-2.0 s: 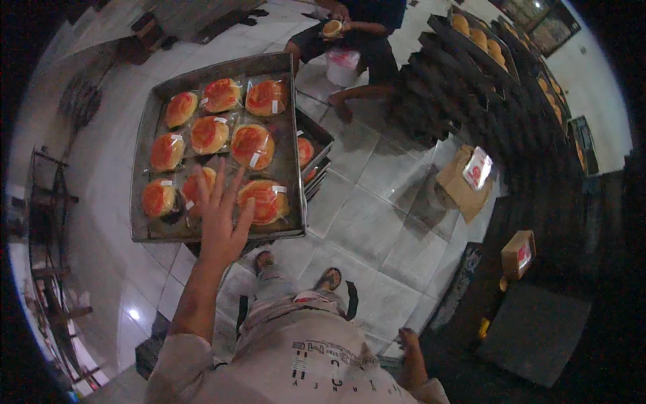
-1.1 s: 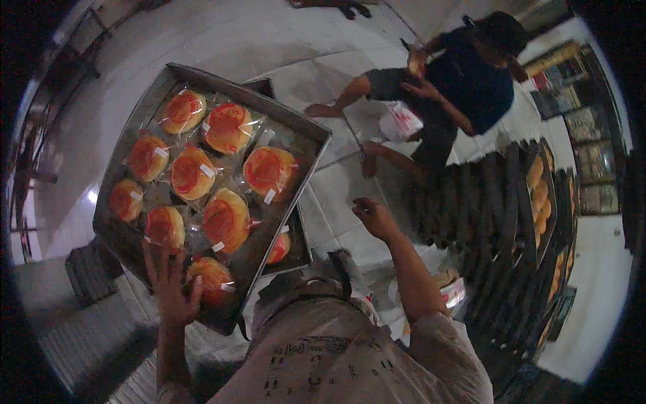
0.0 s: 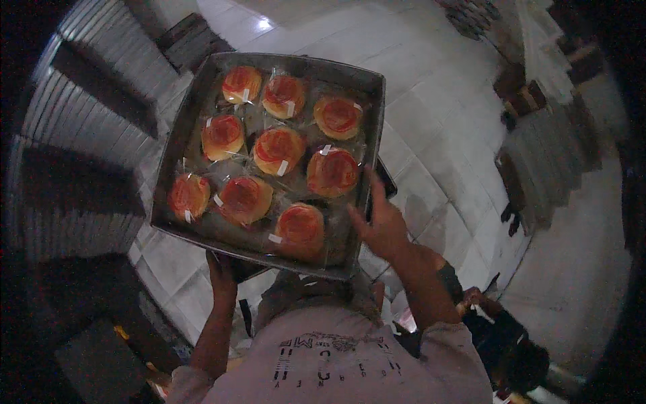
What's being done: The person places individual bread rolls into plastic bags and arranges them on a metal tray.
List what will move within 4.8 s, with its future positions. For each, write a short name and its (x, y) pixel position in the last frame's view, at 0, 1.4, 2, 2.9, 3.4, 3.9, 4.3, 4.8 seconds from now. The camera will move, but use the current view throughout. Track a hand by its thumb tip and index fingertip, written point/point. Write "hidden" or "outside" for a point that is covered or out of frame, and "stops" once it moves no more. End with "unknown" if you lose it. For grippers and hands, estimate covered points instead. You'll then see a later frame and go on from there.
stack of metal trays with bagged rolls: (273, 164) (267, 150) (270, 152) (245, 139) (222, 138) (230, 139) (231, 146) (224, 140)
left hand: (223, 256)/(212, 244) (234, 243)/(208, 234) (253, 224)/(225, 226) (265, 224)/(255, 224) (239, 216)/(219, 219) (256, 194)/(238, 193) (261, 197)/(236, 192) (253, 195)/(229, 185)
right hand: (354, 208)/(370, 173) (365, 150)/(358, 133) (348, 117)/(341, 102) (320, 96)/(313, 90) (289, 91)/(281, 80) (395, 139)/(395, 136) (388, 141)/(387, 140) (386, 148)/(384, 146)

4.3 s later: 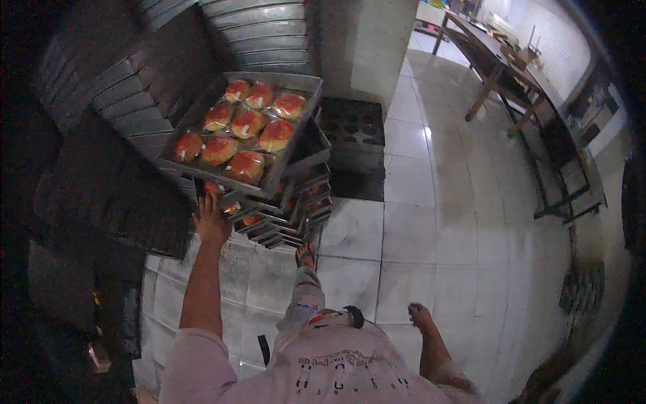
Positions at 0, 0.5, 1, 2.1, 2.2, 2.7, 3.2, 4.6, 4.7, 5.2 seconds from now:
stack of metal trays with bagged rolls: (252, 157) (253, 145) (249, 149) (249, 138) (250, 139) (248, 143) (243, 121) (185, 152) (159, 184) hidden
left hand: (227, 221)/(214, 192) (225, 211)/(215, 181) (224, 216)/(214, 184) (220, 208)/(217, 199) (216, 205)/(204, 194) (225, 189)/(226, 193) (244, 181)/(231, 193) (294, 320)/(299, 324) (291, 335)/(298, 339) (252, 362)/(253, 363)
right hand: (409, 308)/(410, 306) (398, 311)/(400, 309) (400, 315)/(400, 313) (327, 132)/(329, 131) (339, 128)/(339, 134) (340, 156)/(340, 163) (308, 69)/(303, 70) (202, 89)/(191, 75) (150, 163)/(143, 158) (205, 303)/(205, 297)

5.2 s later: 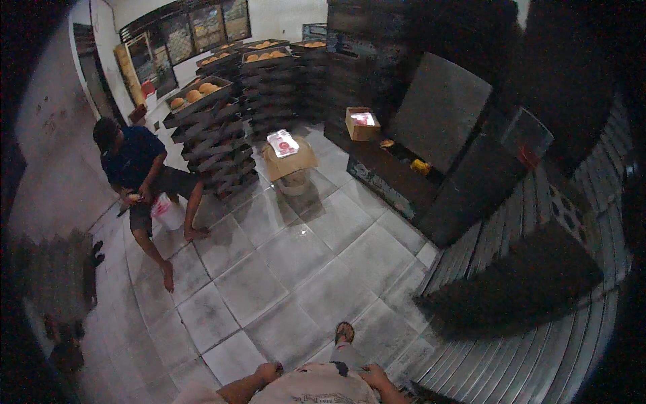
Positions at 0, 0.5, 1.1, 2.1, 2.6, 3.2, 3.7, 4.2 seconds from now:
left hand: (281, 375)/(281, 369) (295, 294)/(287, 301) (267, 208)/(266, 219) (250, 141)/(249, 151) (259, 139)/(260, 145) (267, 130)/(267, 137) (274, 139)/(272, 138) (279, 149)/(279, 146)
right hand: (356, 372)/(364, 367) (368, 318)/(370, 323) (327, 201)/(332, 210) (303, 136)/(308, 143) (306, 125)/(310, 130) (312, 129)/(317, 134) (297, 144)/(299, 143) (293, 148)/(296, 143)

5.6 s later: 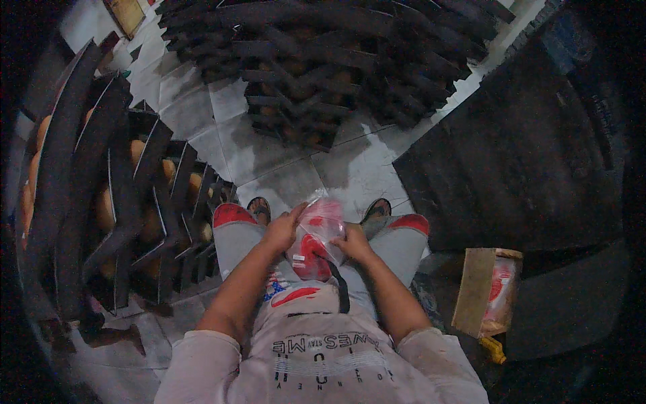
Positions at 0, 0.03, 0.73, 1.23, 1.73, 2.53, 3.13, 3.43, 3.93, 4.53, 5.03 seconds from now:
golden bread roll: (46, 193) (46, 193) (46, 193) (46, 193) (46, 193) (46, 193) (46, 193) (46, 193) (45, 197) (271, 156) (293, 212)
single red-printed plastic bag: hidden hidden hidden hidden hidden hidden (268, 249) (252, 268) (237, 260) (273, 231) (291, 230)
left hand: (299, 226)/(304, 203) (297, 224)/(303, 204) (299, 238)/(297, 229) (299, 253)/(294, 245) (293, 253)/(286, 244) (297, 242)/(296, 235) (254, 240)/(257, 233) (239, 248)/(239, 241) (222, 248)/(220, 237) (253, 226)/(259, 215) (263, 209)/(281, 201)
right hand: (329, 243)/(337, 231) (329, 243)/(337, 230) (336, 245)/(348, 215) (332, 250)/(339, 223) (326, 248)/(342, 228) (337, 239)/(346, 211) (306, 212)/(309, 206) (79, 103)/(77, 99) (39, 204)/(37, 174) (277, 142)/(282, 117) (316, 180)/(314, 183)

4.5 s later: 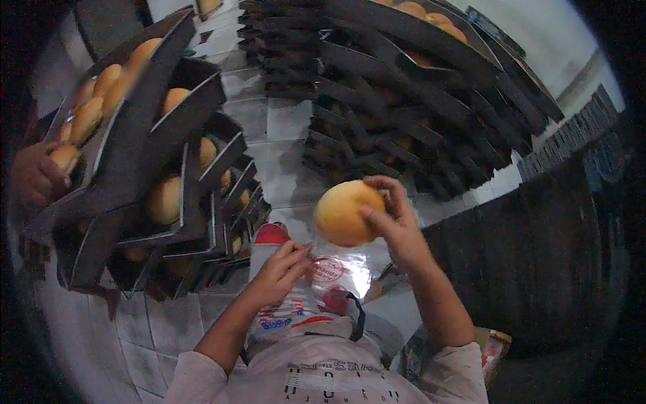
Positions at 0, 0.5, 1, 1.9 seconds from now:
golden bread roll: (349, 213) (346, 262) (351, 252) hidden
single red-printed plastic bag: (321, 273) (342, 278) (354, 249) (347, 262)
left hand: (305, 264)/(311, 254) (324, 254)/(334, 248) (327, 245)/(336, 238) (347, 271)/(344, 264)
right hand: (366, 207)/(369, 183) (378, 244)/(375, 245) (390, 228)/(392, 227) (348, 264)/(343, 245)

